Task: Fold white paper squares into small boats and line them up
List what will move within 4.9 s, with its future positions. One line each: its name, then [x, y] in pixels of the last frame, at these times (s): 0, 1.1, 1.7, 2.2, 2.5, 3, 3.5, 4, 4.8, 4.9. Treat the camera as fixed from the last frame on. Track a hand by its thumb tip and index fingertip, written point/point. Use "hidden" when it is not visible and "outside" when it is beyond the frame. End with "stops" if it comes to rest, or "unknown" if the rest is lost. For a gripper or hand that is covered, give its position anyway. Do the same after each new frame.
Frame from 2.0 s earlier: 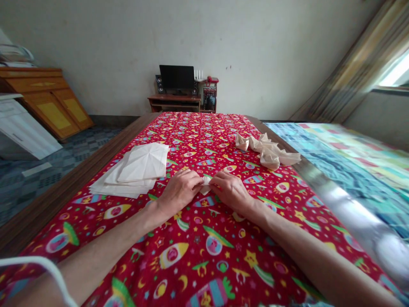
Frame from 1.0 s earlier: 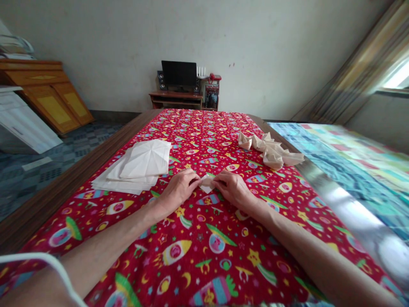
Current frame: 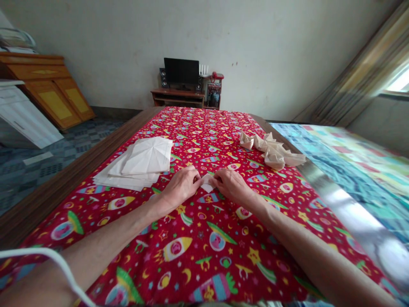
folded white paper boat: [207, 182] [208, 182] [207, 183] [208, 185] [210, 184] [210, 170] [210, 177] [219, 178] [211, 179] [211, 178]
left hand: [203, 179]/[198, 184] [200, 180]/[195, 181] [207, 176]/[201, 177] [212, 178]/[213, 171] [212, 175]/[210, 176] [199, 162]/[198, 164] [194, 171]/[194, 175] [211, 192]/[222, 180] [202, 193]/[207, 183] [200, 190]/[204, 181]
right hand: [213, 180]/[217, 184] [212, 182]/[217, 181] [213, 182]/[215, 184] [211, 180]/[213, 185] [214, 178]/[215, 184] [224, 168]/[222, 171] [227, 173]/[226, 177] [228, 173]/[227, 173] [223, 193]/[216, 181] [225, 188]/[219, 181]

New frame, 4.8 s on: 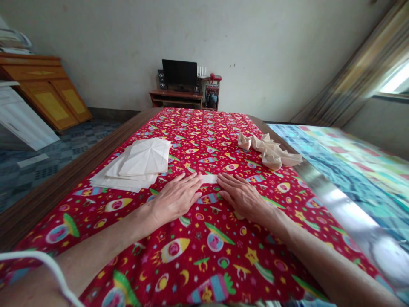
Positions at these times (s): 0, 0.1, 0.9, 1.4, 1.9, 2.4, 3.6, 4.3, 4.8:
folded white paper boat: [209, 179] [209, 178] [207, 171] [205, 185] [212, 187] [211, 187] [268, 140] [272, 149] [270, 150]
left hand: [200, 193]/[204, 184] [198, 191]/[202, 182] [205, 174]/[200, 163] [208, 181]/[210, 179] [205, 184]/[211, 172] [206, 187]/[214, 172] [206, 185]/[212, 177] [206, 186]/[215, 184] [204, 187]/[214, 186]
right hand: [220, 193]/[214, 181] [223, 188]/[216, 181] [217, 182]/[218, 186] [209, 184]/[212, 181] [219, 185]/[223, 189] [220, 186]/[222, 189] [275, 142]/[274, 144] [278, 148]/[278, 153] [274, 154]/[277, 160]

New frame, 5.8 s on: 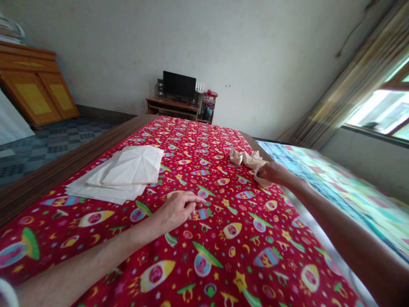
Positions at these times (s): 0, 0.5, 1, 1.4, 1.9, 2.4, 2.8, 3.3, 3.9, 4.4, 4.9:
left hand: [196, 203]/[206, 204] [195, 203]/[205, 205] [185, 192]/[197, 192] [155, 182]/[156, 169] [155, 179]/[155, 170] [158, 179]/[153, 166] [155, 181]/[154, 170] [152, 177]/[148, 173] [152, 182]/[151, 174] [152, 179]/[151, 174] [146, 168]/[146, 173]
right hand: [259, 174]/[258, 177] [263, 169]/[261, 170] [234, 183]/[237, 189] [223, 196]/[226, 202] stops

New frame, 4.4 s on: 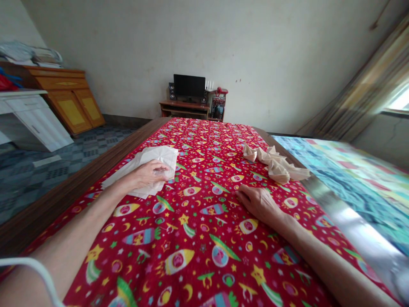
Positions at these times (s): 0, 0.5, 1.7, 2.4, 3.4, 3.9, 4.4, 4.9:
creased white paper square: [158, 157] [158, 159] [155, 162] hidden [155, 163] [157, 162] [209, 179] [219, 185]
left hand: [169, 177]/[168, 172] [164, 167]/[164, 171] [168, 186]/[169, 173] unknown
right hand: [238, 193]/[241, 199] [238, 193]/[241, 199] [238, 193]/[241, 199] [238, 194]/[242, 199] [238, 193]/[242, 199] [238, 193]/[242, 199] [233, 197]/[228, 187] [237, 200]/[225, 197]

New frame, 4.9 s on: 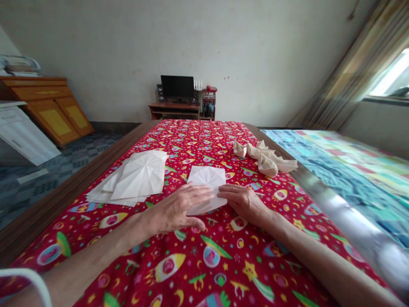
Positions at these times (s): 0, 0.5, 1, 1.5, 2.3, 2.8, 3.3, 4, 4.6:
left hand: [205, 230]/[216, 198] [186, 201]/[196, 200] [189, 199]/[185, 210] [191, 193]/[184, 200] [208, 205]/[215, 194] [211, 213]/[220, 201] [209, 212]/[218, 201] [186, 215]/[196, 206] [210, 202]/[210, 183]
right hand: [228, 198]/[216, 196] [232, 202]/[219, 201] [230, 198]/[233, 208] [228, 191]/[231, 199] [227, 191]/[231, 199] [227, 191]/[230, 196] [212, 226]/[210, 198] [228, 223]/[223, 205] [220, 199]/[215, 184]

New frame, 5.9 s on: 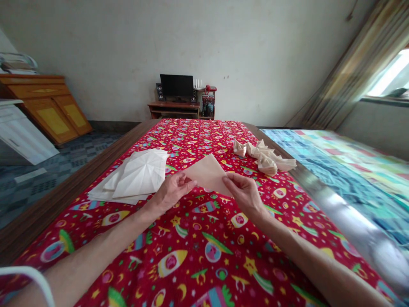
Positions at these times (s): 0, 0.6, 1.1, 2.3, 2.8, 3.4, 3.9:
creased white paper square: [208, 175] [211, 187] [214, 187] stops
left hand: [198, 184]/[198, 179] [197, 185]/[197, 164] [207, 217]/[214, 185] [202, 189]/[199, 193] [202, 187]/[199, 165] [211, 193]/[217, 186] [214, 203]/[222, 192]
right hand: [223, 179]/[219, 184] [225, 188]/[222, 176] [226, 187]/[227, 184] [225, 191]/[229, 200] [224, 186]/[227, 190] [226, 186]/[227, 188] [225, 185]/[225, 184]

